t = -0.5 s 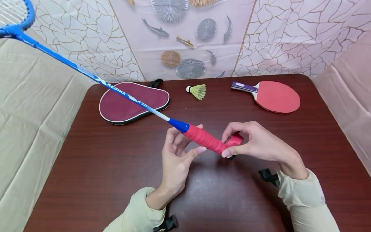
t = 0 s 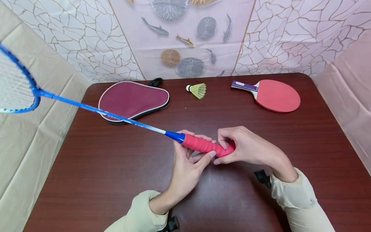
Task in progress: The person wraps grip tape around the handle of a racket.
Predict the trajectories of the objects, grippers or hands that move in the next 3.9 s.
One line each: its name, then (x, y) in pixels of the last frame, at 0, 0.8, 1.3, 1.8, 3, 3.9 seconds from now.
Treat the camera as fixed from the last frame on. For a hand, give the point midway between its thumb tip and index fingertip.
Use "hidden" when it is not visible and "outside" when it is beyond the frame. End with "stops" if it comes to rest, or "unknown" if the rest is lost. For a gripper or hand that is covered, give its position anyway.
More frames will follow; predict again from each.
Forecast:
blue badminton racket: (96, 110) (102, 105) (101, 105) (98, 104) (115, 75) (102, 101)
right hand: (224, 155) (232, 149) (231, 149) (232, 150) (234, 154) (231, 156)

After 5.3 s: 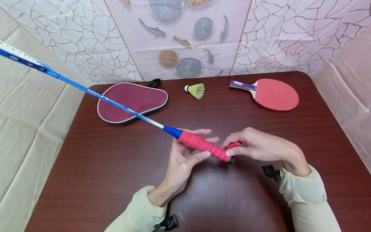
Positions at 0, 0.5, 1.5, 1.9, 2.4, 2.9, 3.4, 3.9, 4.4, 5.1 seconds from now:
blue badminton racket: (99, 96) (96, 85) (97, 108) (95, 107) (98, 107) (103, 102) (98, 98) (93, 120) (86, 122) (89, 118)
red grip tape: (215, 149) (215, 144) (212, 146) (212, 147) (212, 149) (212, 150) (212, 151) (204, 141) (196, 138) (203, 143)
left hand: (206, 141) (202, 137) (204, 141) (204, 142) (207, 144) (208, 140) (207, 145) (205, 139) (199, 136) (205, 141)
right hand: (227, 155) (230, 151) (232, 150) (231, 149) (227, 151) (232, 157) (230, 159) (227, 149) (227, 144) (233, 145)

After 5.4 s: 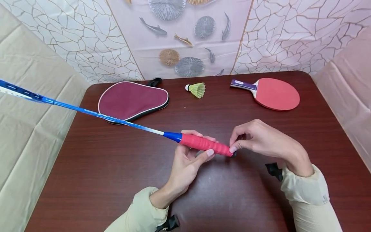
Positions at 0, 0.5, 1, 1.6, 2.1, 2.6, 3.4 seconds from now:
blue badminton racket: (96, 114) (105, 95) (131, 80) (143, 94) (141, 119) (160, 145) (169, 148)
red grip tape: (206, 144) (217, 156) (222, 161) (230, 151) (242, 146) (246, 142) (246, 143)
left hand: (210, 144) (221, 156) (227, 160) (232, 148) (220, 134) (206, 141) (206, 145)
right hand: (234, 148) (240, 170) (243, 179) (258, 163) (267, 154) (274, 141) (271, 138)

